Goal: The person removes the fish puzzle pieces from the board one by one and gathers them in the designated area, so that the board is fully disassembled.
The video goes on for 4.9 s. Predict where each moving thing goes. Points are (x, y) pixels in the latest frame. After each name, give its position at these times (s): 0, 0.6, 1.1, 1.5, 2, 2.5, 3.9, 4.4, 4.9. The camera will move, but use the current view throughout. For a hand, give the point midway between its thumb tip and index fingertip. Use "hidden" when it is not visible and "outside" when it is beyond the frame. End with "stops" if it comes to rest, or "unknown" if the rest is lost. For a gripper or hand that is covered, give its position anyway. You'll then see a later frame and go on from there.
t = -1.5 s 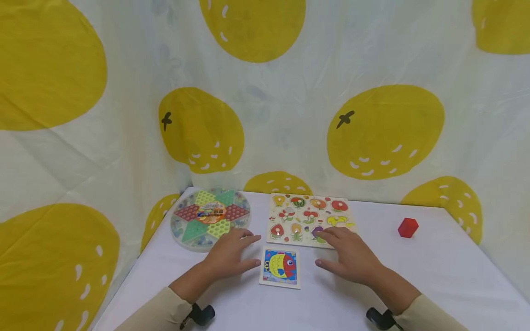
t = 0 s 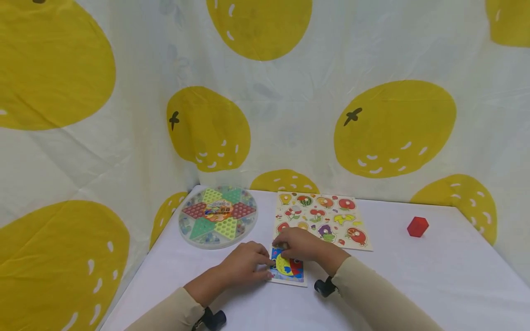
blue corner jigsaw piece: (277, 252) (277, 251) (278, 250) (280, 246) (307, 252) (316, 255) hidden hidden hidden
left hand: (278, 274) (279, 274) (279, 274) (278, 273) (280, 273) (283, 274) (291, 276) stops
right hand: (281, 255) (281, 255) (281, 252) (285, 244) (311, 247) (320, 252) (289, 257) stops

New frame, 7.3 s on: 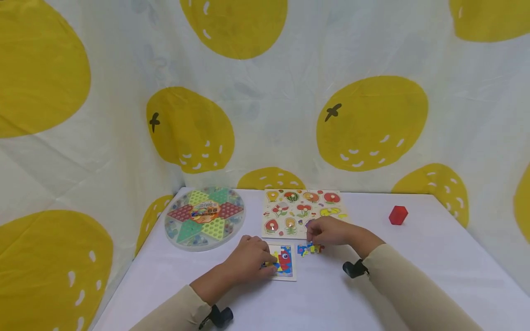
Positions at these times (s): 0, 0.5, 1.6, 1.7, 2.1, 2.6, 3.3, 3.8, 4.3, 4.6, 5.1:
blue and red corner jigsaw piece: (286, 251) (286, 251) (286, 251) (286, 251) (286, 251) (285, 252) (285, 252) (284, 252) (284, 251) (286, 250) (307, 248)
right hand: (315, 245) (318, 248) (300, 246) (295, 247) (285, 250) (289, 253) (288, 255) (286, 255) (284, 250) (285, 248) (307, 243)

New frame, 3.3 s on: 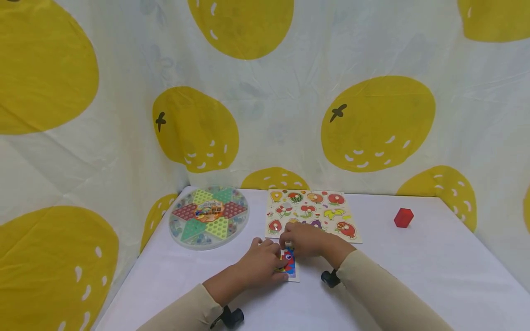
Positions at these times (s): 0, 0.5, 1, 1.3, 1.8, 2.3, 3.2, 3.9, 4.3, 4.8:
blue and red corner jigsaw piece: (288, 252) (288, 252) (288, 251) (289, 250) (311, 248) (340, 252) stops
left hand: (294, 274) (294, 274) (294, 274) (294, 274) (293, 273) (293, 273) (284, 276) (272, 280) stops
right hand: (291, 255) (290, 256) (287, 250) (289, 248) (311, 244) (339, 248) (319, 245) (278, 254) (271, 260) (274, 262)

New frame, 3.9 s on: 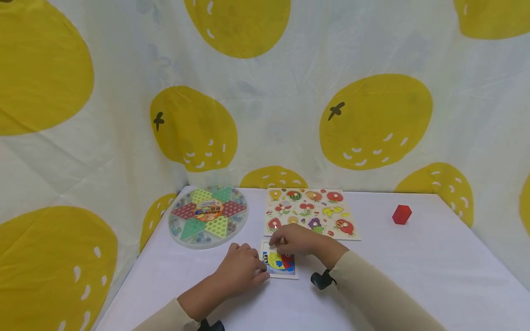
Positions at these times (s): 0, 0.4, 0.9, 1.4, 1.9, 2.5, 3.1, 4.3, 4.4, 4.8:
fish tail jigsaw piece with black markings: (267, 258) (267, 258) (267, 258) (267, 257) (267, 257) (274, 254) (298, 257) (304, 260) stops
left hand: (272, 277) (272, 278) (273, 279) (273, 280) (273, 281) (273, 279) (274, 278) (282, 279) stops
right hand: (278, 252) (271, 258) (273, 260) (274, 260) (273, 258) (278, 251) (302, 253) (308, 259) (307, 257) (290, 253)

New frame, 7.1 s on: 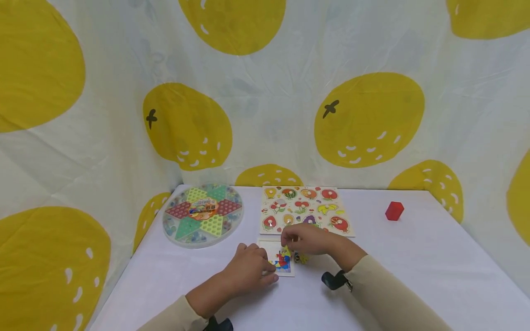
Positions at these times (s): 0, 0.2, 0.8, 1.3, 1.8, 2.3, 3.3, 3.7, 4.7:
yellow fish body jigsaw piece: (286, 252) (300, 257) (318, 260) stops
right hand: (290, 249) (301, 253) (318, 256) (318, 257) (319, 256) (301, 252) (285, 260) (285, 259) (287, 254)

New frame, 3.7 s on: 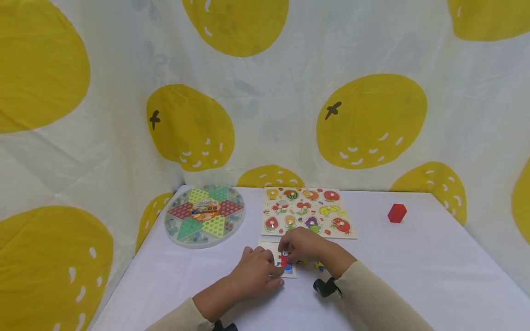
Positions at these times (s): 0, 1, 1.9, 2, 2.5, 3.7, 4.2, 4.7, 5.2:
red fish face jigsaw piece: (285, 258) (285, 256) (303, 256) (311, 254) (332, 258) (338, 263) (337, 264) (337, 264) hidden
left hand: (290, 282) (290, 282) (291, 280) (291, 280) (291, 281) (291, 282) (290, 282) (279, 284) (269, 286)
right hand: (287, 260) (289, 256) (306, 251) (313, 251) (334, 254) (338, 261) (329, 257) (301, 256) (273, 262)

